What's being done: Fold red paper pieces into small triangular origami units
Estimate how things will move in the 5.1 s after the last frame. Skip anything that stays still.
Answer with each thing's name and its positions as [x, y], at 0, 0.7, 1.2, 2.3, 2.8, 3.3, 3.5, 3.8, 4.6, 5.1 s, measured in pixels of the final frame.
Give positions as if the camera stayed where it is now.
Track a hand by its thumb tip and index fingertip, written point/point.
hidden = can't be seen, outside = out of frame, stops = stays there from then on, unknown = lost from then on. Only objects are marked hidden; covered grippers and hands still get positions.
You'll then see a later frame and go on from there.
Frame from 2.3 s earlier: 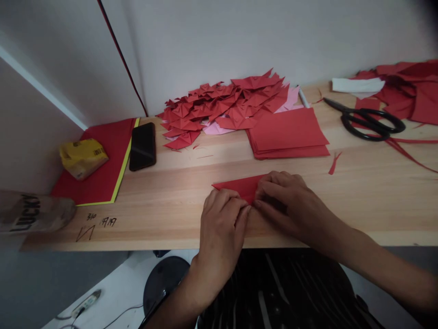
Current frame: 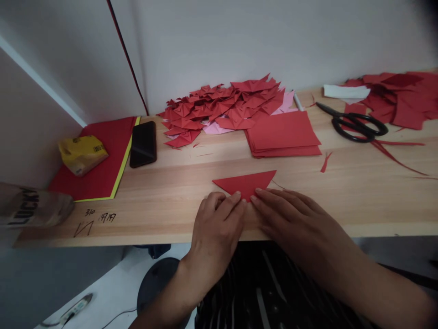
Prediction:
left hand: [241, 213]/[248, 202] [243, 196]/[247, 199] [239, 187]/[240, 187] [232, 191]/[239, 176] [236, 194]/[247, 186] unknown
right hand: [268, 218]/[253, 202] [260, 190]/[254, 193] [256, 179]/[264, 189] [265, 174]/[262, 185] [261, 177]/[263, 187] [261, 176]/[262, 186] [261, 176]/[262, 187] [261, 176]/[261, 186] [248, 214]/[244, 183] [259, 210]/[257, 176]

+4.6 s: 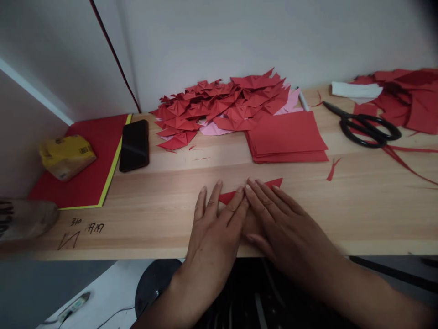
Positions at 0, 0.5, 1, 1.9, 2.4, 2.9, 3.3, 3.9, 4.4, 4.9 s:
folded red paper piece: [249, 191] [250, 195] [251, 193] [251, 192] [251, 196] [251, 197] [250, 196] [251, 195] [251, 198] [254, 205]
left hand: [238, 223]/[251, 199] [237, 224]/[249, 202] [235, 224]/[249, 202] [236, 226]/[249, 199] [243, 232]/[250, 206] [278, 252]/[265, 203] [266, 249]/[255, 207] [258, 242]/[254, 206] [243, 242]/[245, 214] [249, 224]/[248, 203]
right hand: [248, 227]/[245, 192] [261, 224]/[259, 186] [269, 226]/[268, 191] [245, 233]/[240, 197] [265, 233]/[258, 200] [267, 232]/[259, 201] [266, 232]/[259, 200] [273, 231]/[257, 210] [279, 222]/[266, 202] [263, 210]/[267, 204]

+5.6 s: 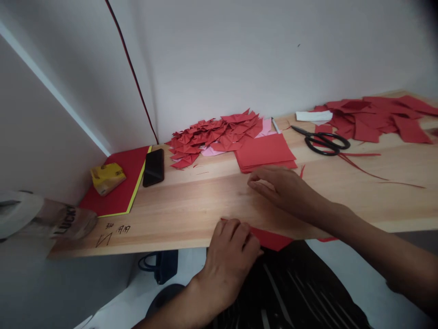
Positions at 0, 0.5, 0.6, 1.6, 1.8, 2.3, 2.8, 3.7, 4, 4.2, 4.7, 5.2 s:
folded red paper piece: [266, 239] [242, 182] [228, 165] [230, 159] [230, 160] [232, 159] [233, 161] [234, 163] stops
left hand: [259, 244]/[254, 245] [237, 188]/[239, 189] [229, 162]/[225, 162] [229, 160]/[224, 158] [230, 161]/[225, 160] [230, 159]/[223, 159] [232, 162]/[225, 162] [235, 163]/[234, 170] [235, 163]/[233, 171] [235, 163]/[232, 169] [235, 164]/[232, 169] [238, 166]/[236, 168]
right hand: [251, 182]/[251, 186] [242, 157]/[240, 164] [240, 147]/[237, 156] [243, 159]/[237, 157] [244, 158]/[238, 157] [242, 157]/[238, 159] [244, 161]/[238, 163] [242, 158]/[241, 167] [242, 158]/[242, 165] [241, 158]/[243, 167] [239, 162]/[239, 165] [241, 163]/[241, 163]

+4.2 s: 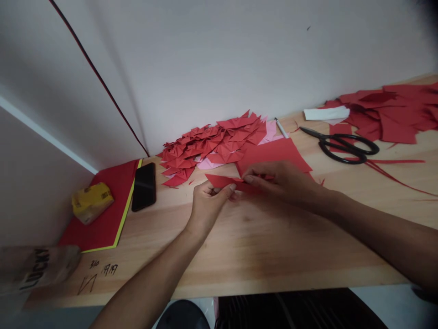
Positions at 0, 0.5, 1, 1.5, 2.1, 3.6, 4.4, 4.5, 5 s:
folded red paper piece: [236, 184] [237, 184] [238, 186] [237, 191] [239, 189] [240, 196] stops
left hand: [238, 184]/[234, 190] [238, 185]/[235, 190] [243, 188]/[240, 189] [241, 185]/[240, 200] [239, 188]/[244, 190] [238, 201]/[239, 203] [234, 196]/[233, 202] [234, 196]/[231, 202] [230, 197]/[228, 202]
right hand: [245, 178]/[248, 187] [244, 184]/[243, 185] [246, 184]/[245, 183] [244, 187]/[243, 188] [245, 183]/[249, 189] [243, 196]/[249, 200] [243, 193]/[245, 194] [244, 193]/[243, 192] [248, 194]/[244, 194]

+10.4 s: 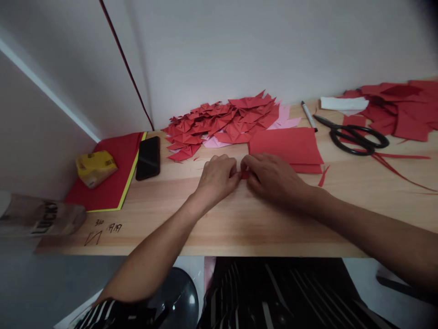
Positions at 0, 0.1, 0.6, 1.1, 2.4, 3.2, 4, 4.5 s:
left hand: [238, 173]/[232, 178] [238, 173]/[232, 178] [238, 173]/[232, 177] [237, 174]/[232, 178] [234, 175]/[228, 179] [237, 174]/[229, 178] [233, 163]/[227, 169] [240, 176]/[242, 178]

